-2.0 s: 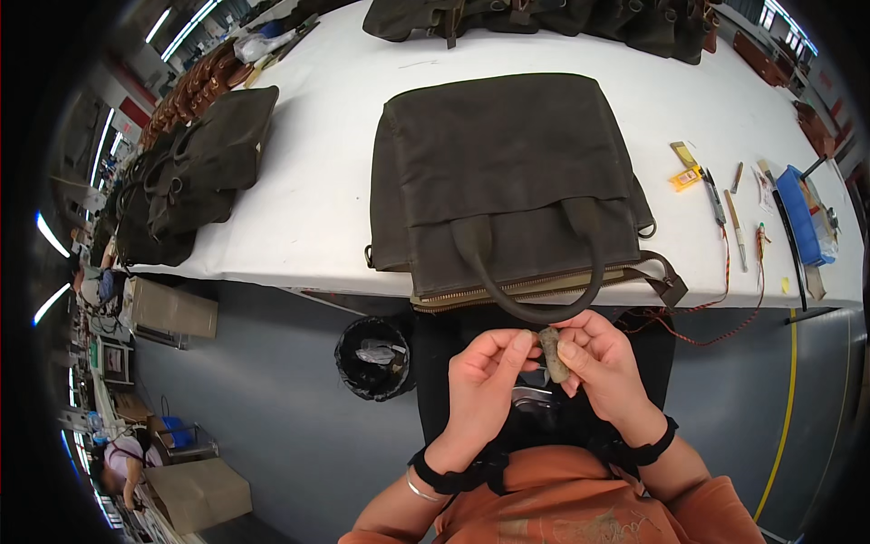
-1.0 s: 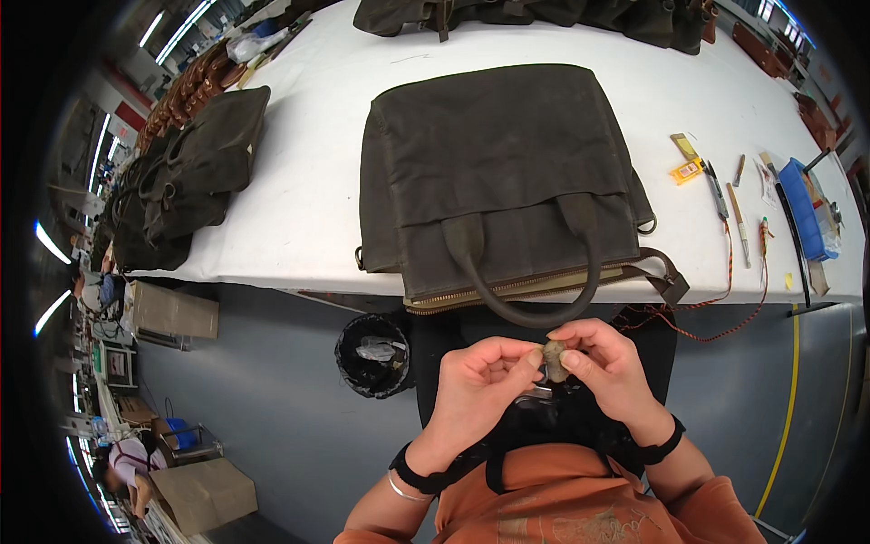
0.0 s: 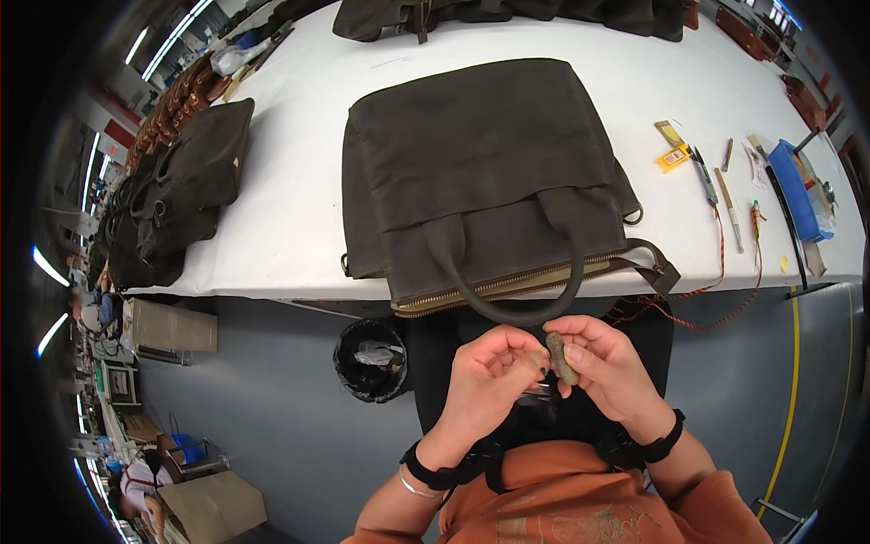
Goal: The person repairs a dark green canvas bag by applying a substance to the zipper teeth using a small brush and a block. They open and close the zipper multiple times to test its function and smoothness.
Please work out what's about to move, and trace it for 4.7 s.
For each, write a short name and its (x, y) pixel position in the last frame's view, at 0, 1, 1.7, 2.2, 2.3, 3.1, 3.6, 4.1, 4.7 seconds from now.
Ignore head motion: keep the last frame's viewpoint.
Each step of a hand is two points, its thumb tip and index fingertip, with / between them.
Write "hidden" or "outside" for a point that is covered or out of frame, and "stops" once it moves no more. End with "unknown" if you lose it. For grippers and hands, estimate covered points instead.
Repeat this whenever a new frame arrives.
small gray-green block: (561, 358) (555, 360) (677, 285) (699, 209) (689, 210) hidden hidden hidden hidden
left hand: (539, 352)/(542, 349) (540, 376)/(538, 370) (351, 349)/(360, 366) (346, 337)/(351, 343) (341, 339)/(344, 345) (336, 331)/(348, 333) (310, 334)/(319, 326) (316, 288)/(342, 299) (367, 318)/(375, 332)
right hand: (566, 347)/(546, 325) (552, 365)/(544, 337) (682, 273)/(644, 252) (691, 218)/(701, 190) (688, 220)/(699, 190) (634, 228)/(640, 225) (664, 181)/(661, 197) (584, 132)/(600, 144) (644, 210)/(638, 214)

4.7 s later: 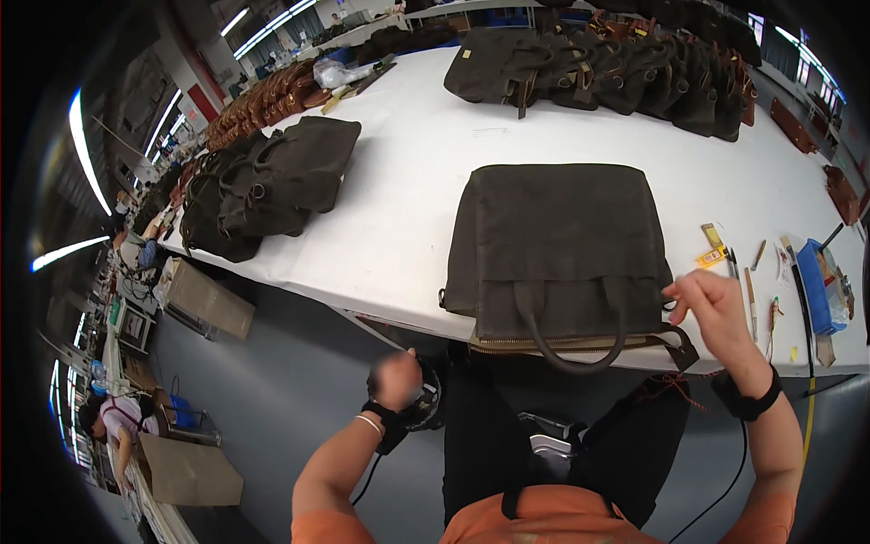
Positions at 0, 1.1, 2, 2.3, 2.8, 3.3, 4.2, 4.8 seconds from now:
dark green canvas bag: (560, 254) (556, 244) (556, 237) (567, 259) stops
left hand: (412, 352)/(417, 366) (465, 280)/(472, 306) (547, 353)/(548, 333) (550, 373)/(554, 345) (555, 365)/(556, 355) (547, 383)/(550, 376) (554, 372)/(557, 372) (531, 386)/(537, 388)
right hand: (674, 297)/(670, 299) (616, 332)/(622, 274) (632, 284)/(625, 259) (638, 326)/(633, 304) (634, 329)/(634, 307) (629, 335)/(633, 319) (618, 345)/(627, 329) (615, 346)/(624, 334)

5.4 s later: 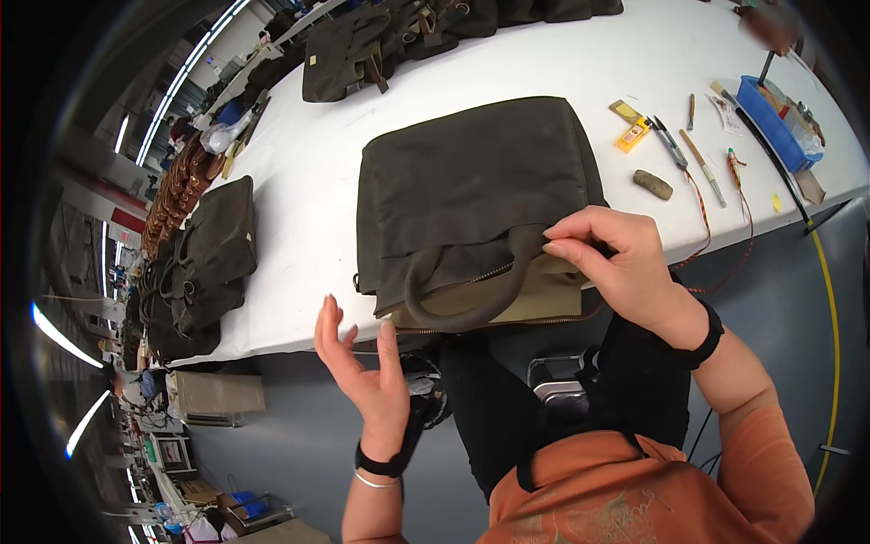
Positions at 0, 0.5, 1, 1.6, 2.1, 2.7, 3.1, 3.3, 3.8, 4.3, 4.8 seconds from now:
dark green canvas bag: (478, 211) (478, 199) (466, 207) (447, 166) (467, 185) (473, 188) (471, 195) (467, 202) (471, 210) (484, 229) (490, 228)
left hand: (384, 327)/(332, 298) (396, 247)/(401, 239) (367, 205)/(365, 213) (503, 298)/(507, 251) (481, 303)/(462, 257) (407, 216)/(404, 196) (388, 226)/(418, 225) (538, 408)/(519, 426) (386, 245)/(342, 185) (392, 178)/(380, 177) (344, 215)/(340, 224)
right hand: (556, 246)/(557, 236) (569, 273)/(551, 201) (516, 170)/(538, 152) (462, 37)/(494, 39) (488, 49)/(515, 56) (488, 68)/(522, 80) (488, 80)/(510, 92) (483, 83)/(510, 94) (492, 92)/(534, 105) (508, 132)/(531, 145) (515, 138)/(537, 148)

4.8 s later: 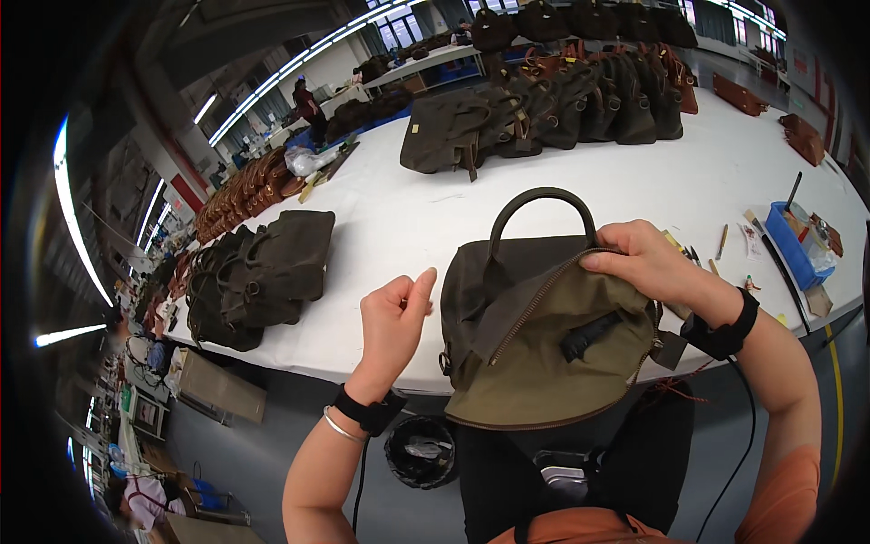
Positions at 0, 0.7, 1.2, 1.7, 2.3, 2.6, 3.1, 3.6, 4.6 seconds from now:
dark green canvas bag: (546, 324) (544, 338) (549, 349) (549, 349) (545, 330) (542, 313) (533, 304) (558, 296) (554, 310)
left hand: (433, 284)/(424, 290) (492, 256)/(500, 280) (500, 268)/(507, 290) (494, 269)/(502, 290) (471, 249)/(481, 273) (436, 276)/(446, 284) (455, 340)/(464, 301) (469, 337)/(493, 259) (452, 367)/(461, 257)
right hand: (580, 260)/(593, 269) (546, 275)/(554, 269) (535, 297)/(545, 300) (539, 289)/(544, 286) (604, 285)/(614, 264) (602, 242)/(614, 250) (600, 245)/(616, 242) (619, 258)/(621, 243) (644, 303)/(617, 256)

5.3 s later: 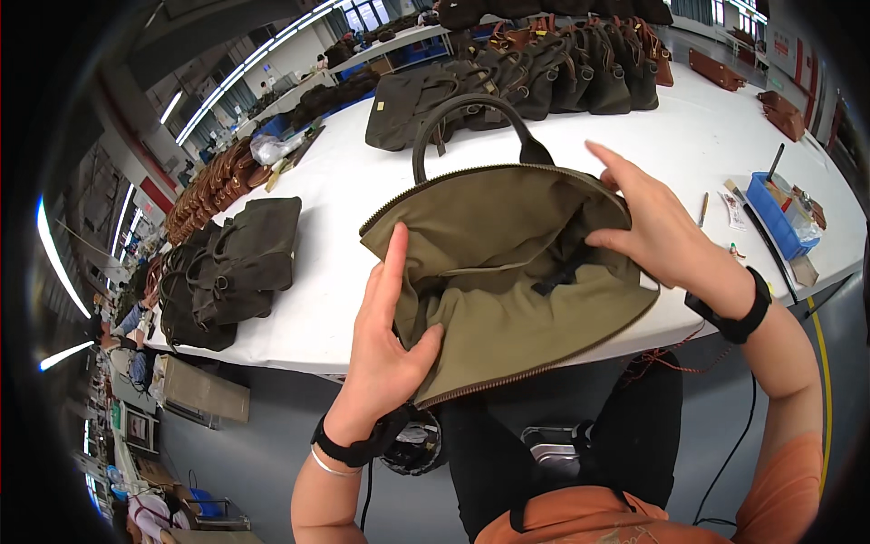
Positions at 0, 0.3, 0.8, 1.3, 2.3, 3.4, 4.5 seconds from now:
dark green canvas bag: (510, 279) (511, 284) (511, 294) (480, 258) (482, 272) (492, 271) (491, 271)
left hand: (432, 333)/(403, 227) (432, 344)/(403, 235) (401, 361)/(402, 257) (361, 301)/(383, 274) (537, 361)/(539, 344) (555, 361)/(519, 325) (559, 363)/(521, 322)
right hand: (595, 229)/(593, 158) (591, 208)/(593, 181) (620, 235)/(610, 223) (586, 257)/(574, 226) (584, 342)/(582, 288) (591, 364)/(591, 348) (584, 376)/(583, 362)

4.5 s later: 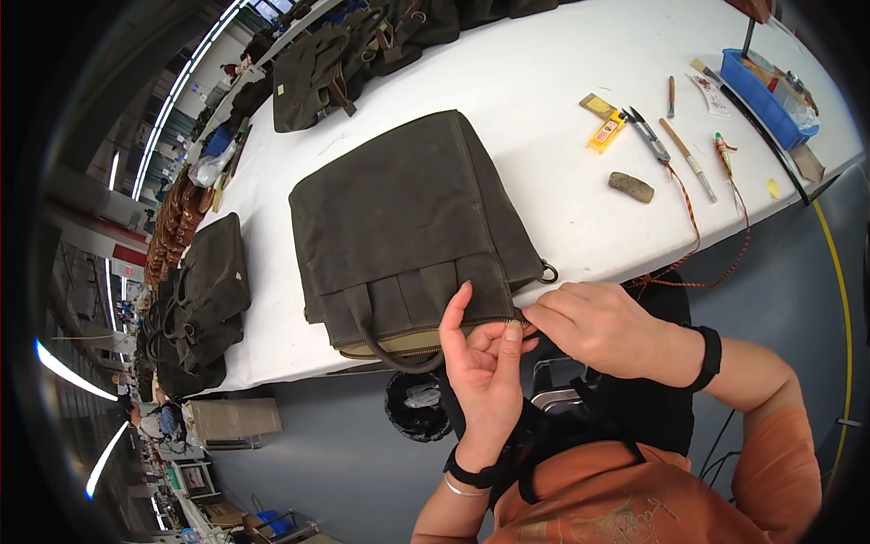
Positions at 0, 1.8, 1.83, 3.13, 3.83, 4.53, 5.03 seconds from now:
small gray-green block: (631, 186) (625, 184) (625, 184) (520, 300) (567, 281) (572, 293) (618, 300)
left hand: (516, 327)/(462, 286) (515, 332)/(480, 292) (516, 332)/(480, 292) (530, 317)/(463, 254) (533, 314)/(459, 261) (533, 317)/(458, 264) (537, 311)/(469, 257)
right hand: (552, 335)/(546, 319) (630, 199)/(631, 189) (637, 187)/(638, 177) (543, 312)/(531, 286) (582, 292)/(575, 270) (586, 299)/(580, 283) (629, 300)/(626, 288)

